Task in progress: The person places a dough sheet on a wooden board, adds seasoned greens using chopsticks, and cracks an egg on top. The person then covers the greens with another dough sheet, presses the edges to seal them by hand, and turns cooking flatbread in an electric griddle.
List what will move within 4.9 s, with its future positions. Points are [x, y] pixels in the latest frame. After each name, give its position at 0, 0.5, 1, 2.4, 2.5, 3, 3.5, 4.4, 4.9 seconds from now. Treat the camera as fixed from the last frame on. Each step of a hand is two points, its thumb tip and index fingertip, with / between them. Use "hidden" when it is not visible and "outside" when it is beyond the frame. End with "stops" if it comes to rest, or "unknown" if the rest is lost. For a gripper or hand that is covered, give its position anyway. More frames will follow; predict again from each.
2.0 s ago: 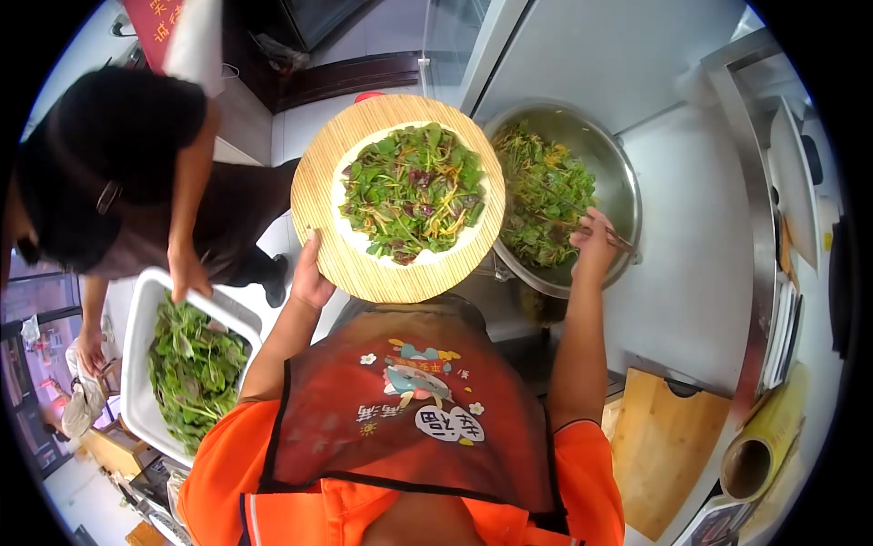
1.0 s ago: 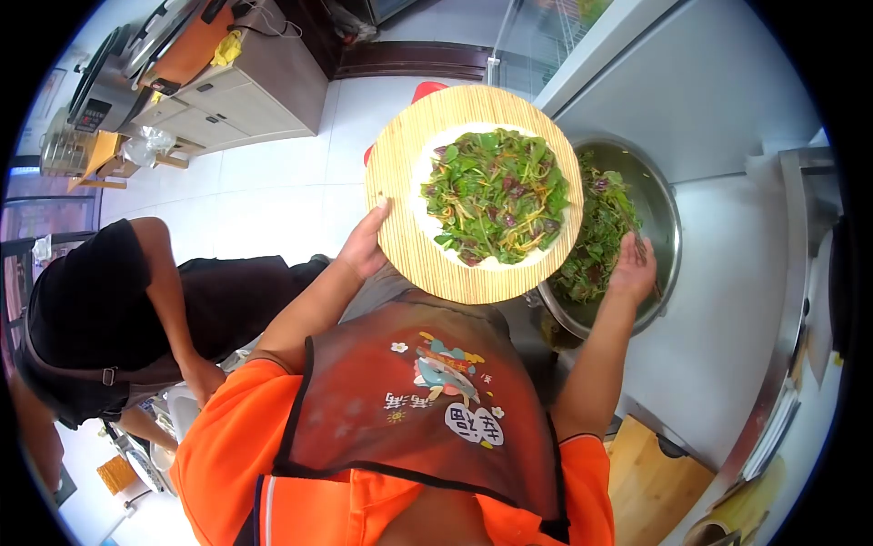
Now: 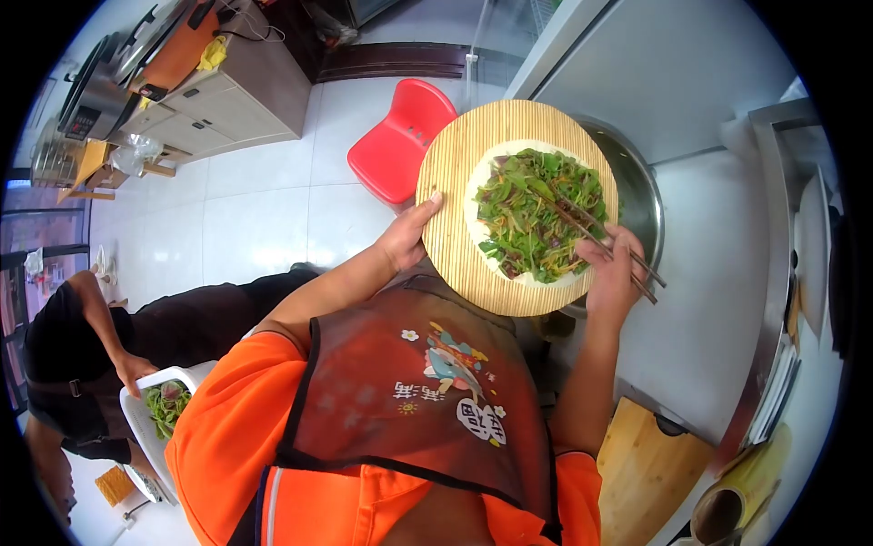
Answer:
round bamboo board: [517, 207] [518, 210] [518, 209] [520, 219] [521, 220] [522, 222] [523, 223] [536, 211] [536, 212]
pair of chopsticks: [607, 246] [632, 249] [620, 236] [529, 318] [523, 317] [536, 337] [513, 299] [643, 347] [654, 333]
left hand: [437, 194]/[458, 198] [436, 197]/[458, 200] [433, 199]/[456, 201] [439, 214]/[462, 213] [440, 214]/[462, 213] [438, 217]/[461, 213] [439, 219]/[460, 213] [430, 218]/[456, 211] [431, 218]/[456, 210]
right hand: [626, 238]/[613, 226] [651, 238]/[634, 223] [645, 231]/[630, 219] [530, 324]/[524, 310] [525, 326]/[519, 313] [537, 347]/[534, 337] [512, 306]/[508, 295] [637, 328]/[647, 318] [649, 321]/[659, 310]

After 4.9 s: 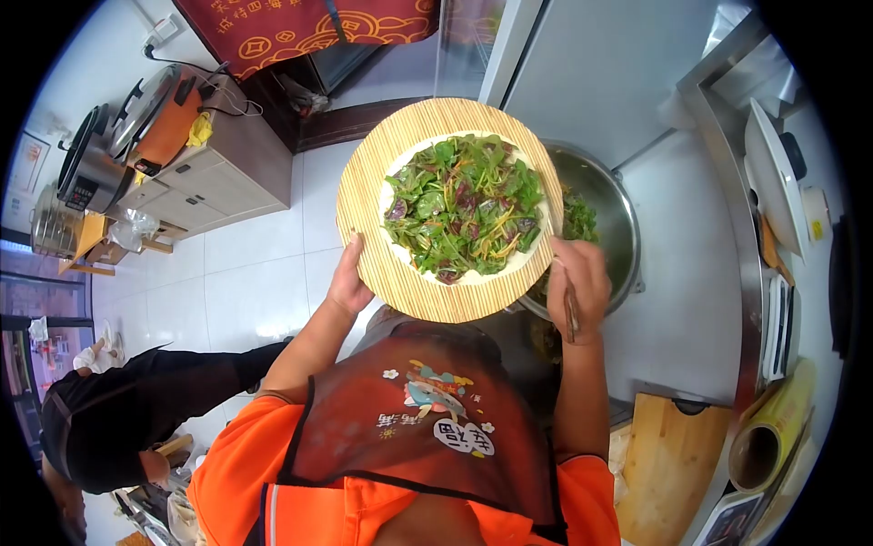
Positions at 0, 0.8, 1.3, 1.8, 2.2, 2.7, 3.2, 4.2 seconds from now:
round bamboo board: [449, 210] [449, 210] [449, 209] [448, 212] [435, 192] [511, 243] [509, 325] [511, 460]
dough sheet topped with greens: [462, 209] [460, 207] [459, 206] [458, 205] [447, 184] [521, 252] [510, 341] [506, 474]
pair of chopsticks: [565, 270] [573, 196] [603, 256] [585, 271] [552, 284] hidden hidden hidden
right hand: [558, 262]/[555, 243] [587, 205]/[574, 190] [637, 252]/[618, 242] [632, 269]/[613, 261] [546, 287]/[546, 276] [478, 359]/[485, 353] [374, 392]/[376, 389] [470, 479]/[467, 495]

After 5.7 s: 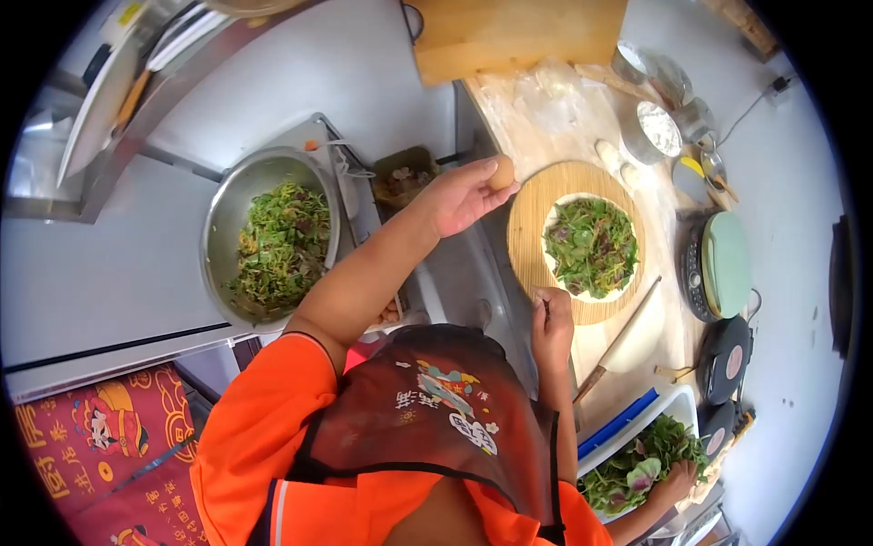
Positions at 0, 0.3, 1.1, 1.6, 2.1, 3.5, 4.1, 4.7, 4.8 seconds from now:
brown egg: [501, 172] [507, 165] [525, 159] [514, 165] [590, 218] [620, 242] [516, 193] hidden hidden
left hand: [491, 164]/[506, 160] [509, 172]/[506, 153] [518, 154]/[522, 148] [515, 172]/[514, 153] [586, 200]/[594, 215] [610, 243]/[621, 230] [522, 188]/[518, 184] [459, 173]/[456, 172] [474, 187]/[464, 180]
right hand: [542, 302]/[541, 292] [554, 302]/[554, 293] [576, 284]/[576, 275] [575, 288]/[574, 279] [599, 239]/[608, 211] [628, 247]/[635, 236] [635, 324]/[641, 320] [593, 386]/[591, 395] [602, 387]/[592, 392]

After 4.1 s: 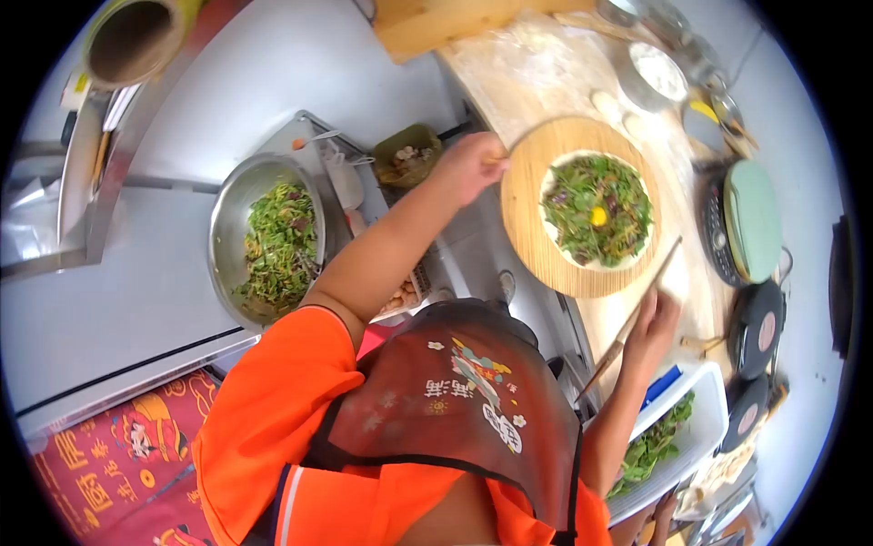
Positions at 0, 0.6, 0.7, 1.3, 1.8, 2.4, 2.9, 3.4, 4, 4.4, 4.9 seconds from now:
thin wooden rolling pin: [632, 318] [637, 318] [639, 320] [669, 286] [601, 225] [598, 219] [608, 229] [607, 226] [624, 237] [640, 243] [658, 247]
plain round dough sheet: [671, 278] [671, 278] [668, 309] [669, 251] [579, 198] [573, 194] [581, 205] [581, 204] [590, 207] [599, 209] [599, 212]
left hand: [502, 155]/[498, 151] [441, 148]/[440, 147] [457, 160]/[449, 154] [470, 183]/[460, 167] [468, 190]/[461, 176] [490, 187]/[483, 170] [516, 190]/[510, 163] [535, 227]/[545, 207] [630, 214]/[625, 164] [638, 215]/[645, 181] [638, 235]/[652, 209]
right hand: [646, 298]/[654, 293] [609, 365]/[608, 374] [619, 366]/[609, 371] [627, 374]/[624, 375] [592, 322]/[595, 313] [592, 326]/[598, 314] [606, 323]/[612, 313] [607, 323]/[615, 311] [626, 323]/[637, 312] [634, 318]/[649, 302] [642, 302]/[657, 293]

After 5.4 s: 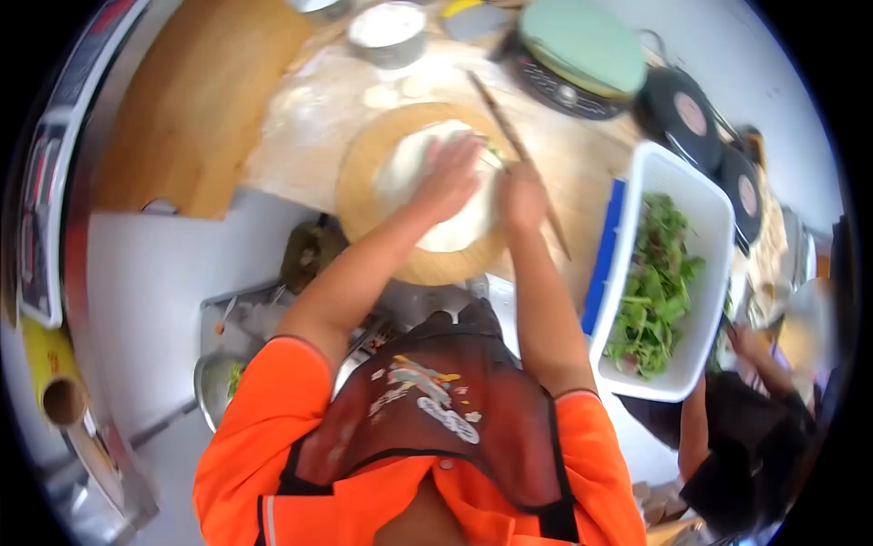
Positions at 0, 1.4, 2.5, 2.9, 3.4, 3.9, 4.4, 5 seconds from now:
left hand: [476, 180]/[477, 148] [496, 160]/[500, 135] [473, 132]/[475, 128] [466, 128]/[475, 118] [470, 140]/[479, 131] [465, 128]/[466, 122] [457, 156]/[464, 126] [428, 154]/[419, 122]
right hand: [505, 176]/[509, 176] [524, 205]/[531, 182] [487, 145]/[493, 141] [491, 139]/[496, 139] [491, 140]/[493, 137] [493, 137]/[494, 133] [480, 139]/[480, 122] [462, 145]/[466, 118]

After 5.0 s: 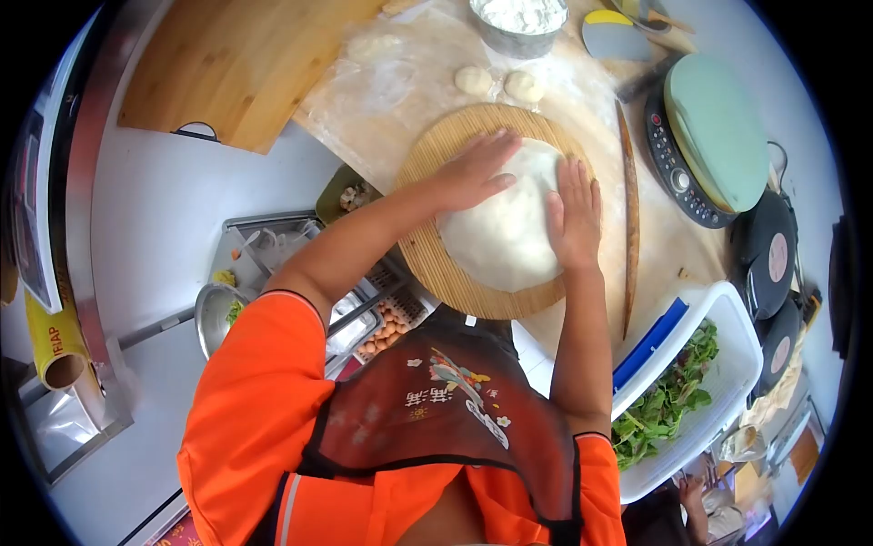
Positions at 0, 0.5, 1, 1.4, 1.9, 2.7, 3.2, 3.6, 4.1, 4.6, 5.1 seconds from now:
left hand: [512, 185]/[516, 141] [521, 169]/[527, 136] [563, 180]/[564, 151] [576, 206]/[585, 175] [496, 215]/[509, 173] [479, 309]/[492, 276] [489, 312]/[504, 284] [475, 305]/[491, 279] [459, 278]/[466, 243] [466, 248]/[465, 207] [484, 202]/[479, 165]
right hand: [552, 194]/[570, 163] [567, 205]/[583, 174] [580, 210]/[595, 182] [591, 212]/[601, 187] [566, 278]/[588, 251] [527, 301]/[546, 274] [508, 310]/[519, 285] [488, 314]/[498, 286] [476, 306]/[482, 274] [482, 308]/[486, 274] [483, 305]/[491, 269]

